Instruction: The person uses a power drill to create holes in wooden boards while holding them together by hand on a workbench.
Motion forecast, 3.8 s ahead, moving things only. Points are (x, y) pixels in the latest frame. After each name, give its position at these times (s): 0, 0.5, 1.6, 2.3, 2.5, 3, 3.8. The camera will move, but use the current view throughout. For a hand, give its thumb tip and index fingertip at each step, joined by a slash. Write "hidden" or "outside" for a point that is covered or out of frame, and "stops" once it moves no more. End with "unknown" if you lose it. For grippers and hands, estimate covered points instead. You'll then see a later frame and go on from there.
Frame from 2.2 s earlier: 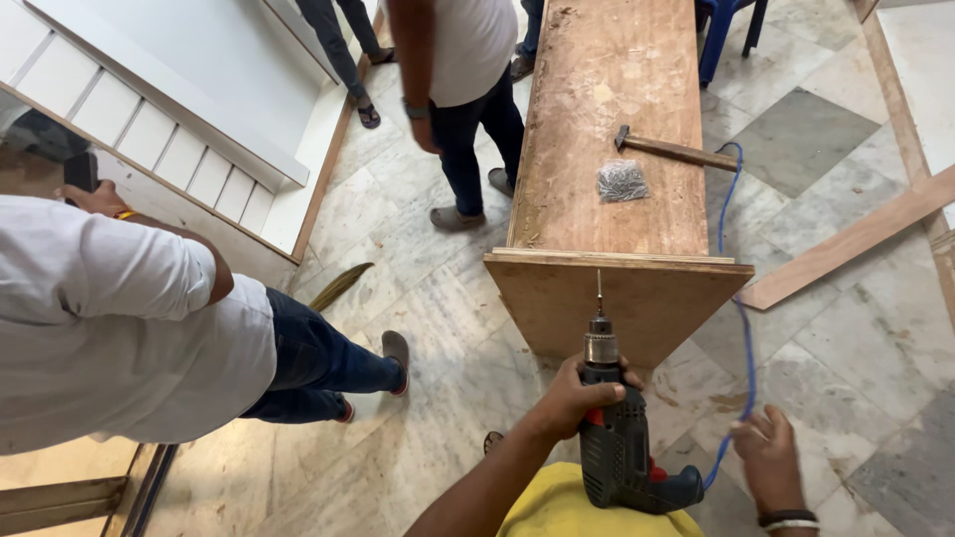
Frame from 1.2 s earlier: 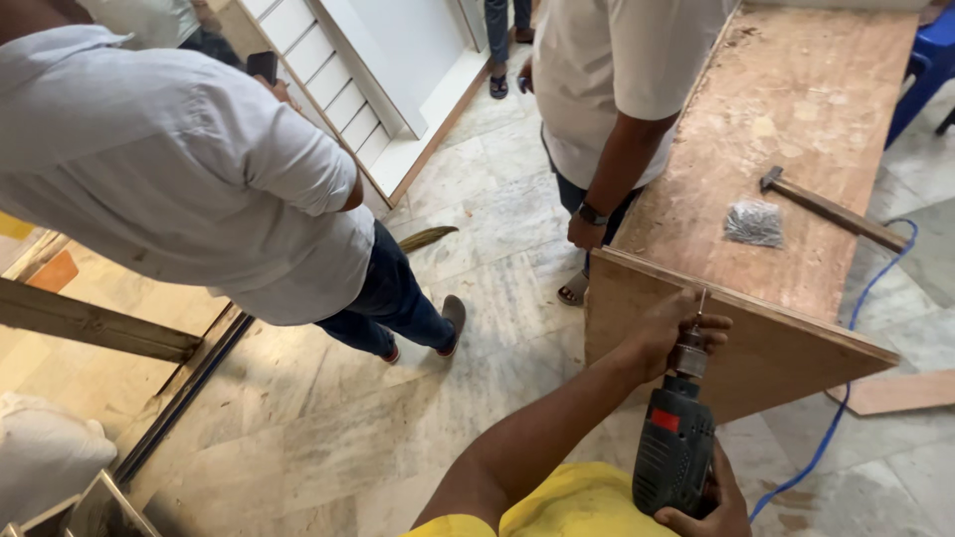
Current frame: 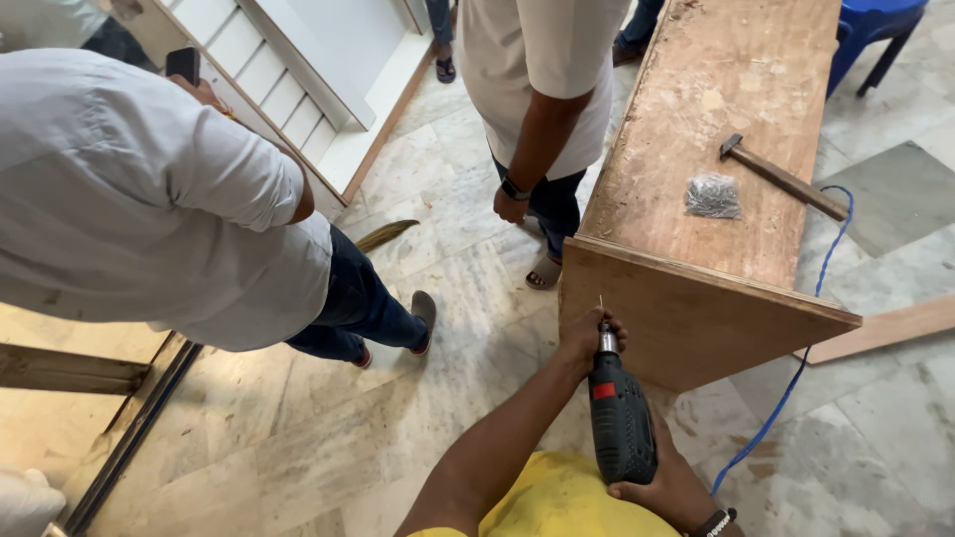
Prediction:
dark corded power drill: (618, 409) (591, 421) (593, 414) (570, 410) (564, 403) (551, 386) (546, 379)
left hand: (603, 309)/(609, 316) (609, 319)/(613, 325) (613, 350)/(601, 309) (602, 352)/(599, 315) (596, 345)/(594, 310) (580, 333)/(577, 293) (580, 328)/(579, 290)
right hand: (607, 487)/(647, 394) (548, 472)/(619, 417) (567, 472)/(627, 410) (532, 463)/(600, 411) (525, 453)/(592, 400) (510, 437)/(578, 385) (502, 428)/(573, 377)

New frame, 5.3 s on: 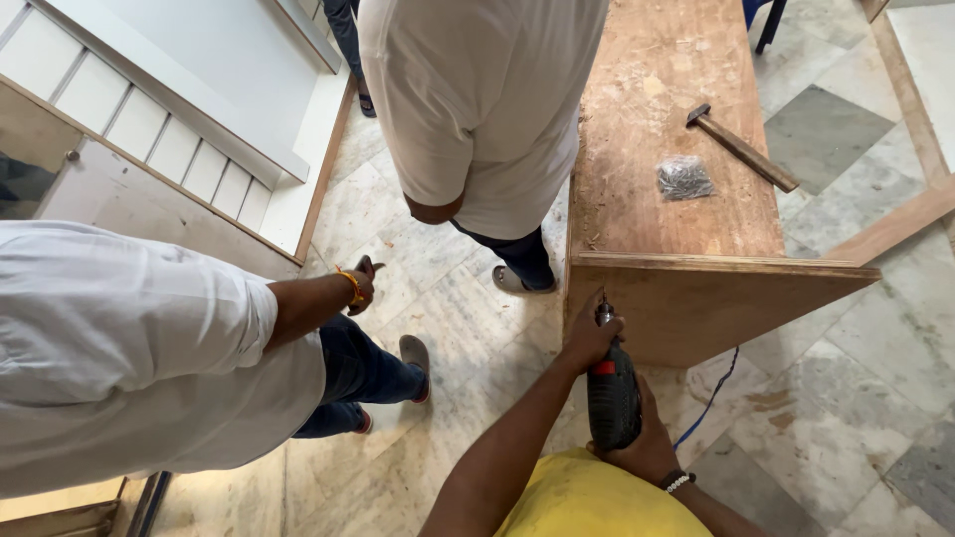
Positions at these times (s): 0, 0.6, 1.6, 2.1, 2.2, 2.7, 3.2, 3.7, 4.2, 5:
left hand: (620, 323)/(603, 289) (621, 325)/(600, 294) (629, 400)/(617, 383) (629, 402)/(620, 388) (629, 400)/(620, 388) (631, 407)/(622, 390) (632, 411)/(617, 391) (628, 413)/(610, 391) (633, 423)/(611, 391) (629, 421)/(606, 388)
right hand: (590, 447)/(639, 368) (587, 447)/(637, 370) (591, 448)/(637, 373) (634, 436)/(644, 388) (646, 421)/(631, 399) (648, 426)/(624, 410) (605, 476)/(652, 399) (584, 452)/(641, 391) stops

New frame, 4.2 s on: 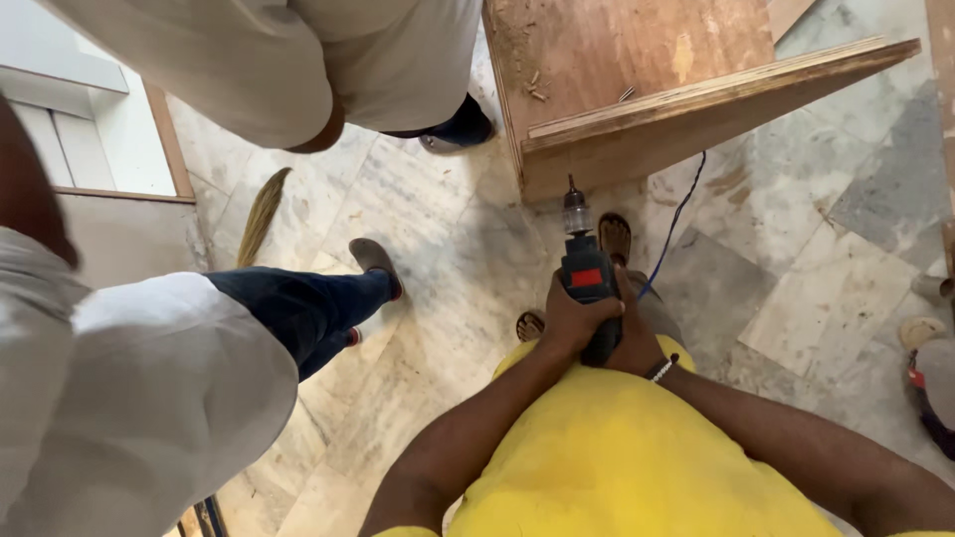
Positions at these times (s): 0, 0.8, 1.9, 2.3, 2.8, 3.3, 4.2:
dark corded power drill: (588, 285) (584, 288) (583, 274) (579, 268) (576, 268) (572, 267) (566, 266)
left hand: (620, 307)/(585, 274) (615, 307)/(578, 274) (610, 292)/(581, 267) (606, 290)/(583, 268) (604, 292)/(579, 267) (602, 288)/(578, 264) (601, 305)/(584, 277)
right hand: (579, 357)/(623, 271) (578, 352)/(619, 268) (627, 303)/(604, 284) (616, 292)/(593, 279) (606, 300)/(587, 283) (601, 300)/(585, 280) (572, 340)/(605, 256)

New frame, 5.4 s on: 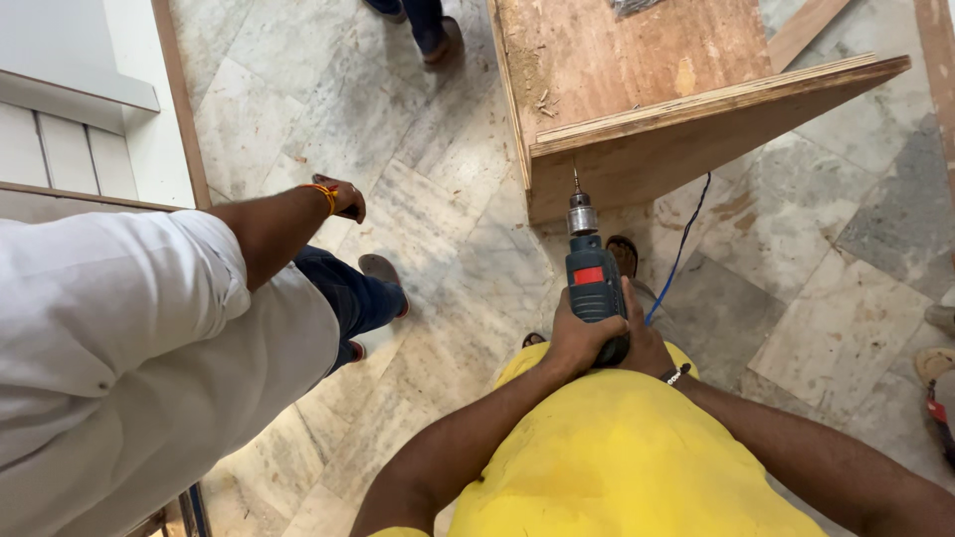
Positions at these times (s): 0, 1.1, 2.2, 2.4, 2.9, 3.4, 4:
dark corded power drill: (592, 286) (592, 288) (592, 289) (590, 288) (589, 289) (588, 289) (579, 267)
left hand: (623, 326)/(595, 291) (620, 327)/(596, 292) (619, 325)/(596, 291) (618, 324)/(595, 290) (615, 325)/(596, 291) (613, 325)/(598, 291) (606, 300)/(593, 270)
right hand: (590, 367)/(632, 280) (592, 364)/(632, 280) (592, 361)/(631, 279) (592, 362)/(629, 278) (592, 357)/(629, 279) (592, 360)/(629, 280) (585, 333)/(617, 251)

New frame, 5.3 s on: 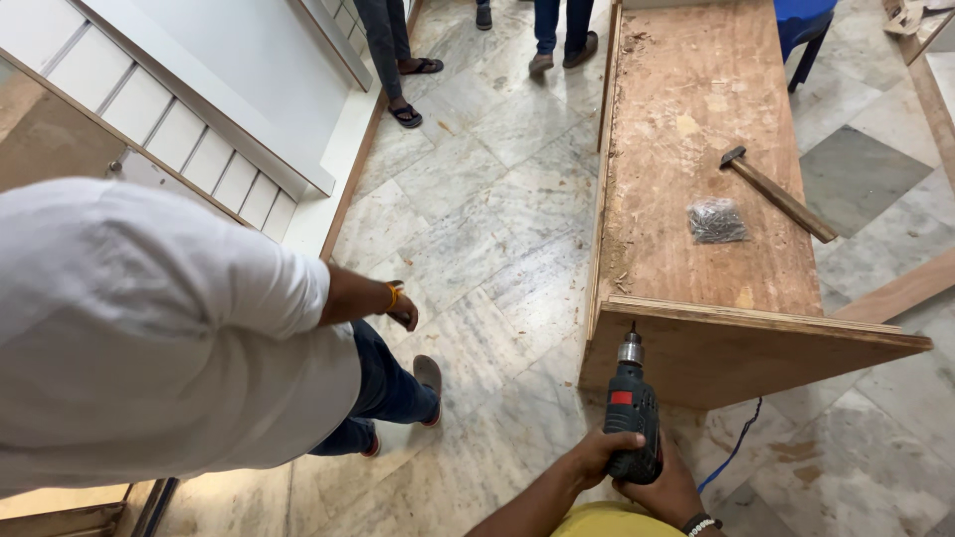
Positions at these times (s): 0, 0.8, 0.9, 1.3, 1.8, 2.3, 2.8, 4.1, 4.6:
dark corded power drill: (630, 412) (631, 417) (631, 419) (630, 421) (627, 422) (622, 430) (627, 428) stops
left hand: (639, 438)/(646, 426) (640, 446)/(642, 440) (639, 446)/(645, 439) (637, 448)/(648, 440) (643, 457)/(641, 444) (638, 463)/(635, 448) (643, 464)/(638, 447) stops
right hand: (616, 480)/(643, 425) (622, 497)/(657, 418) (627, 502)/(665, 422) (632, 503)/(667, 425) (622, 501)/(660, 431) (621, 510)/(659, 440) (622, 507)/(661, 435) (620, 512)/(659, 440) (618, 516)/(659, 440)

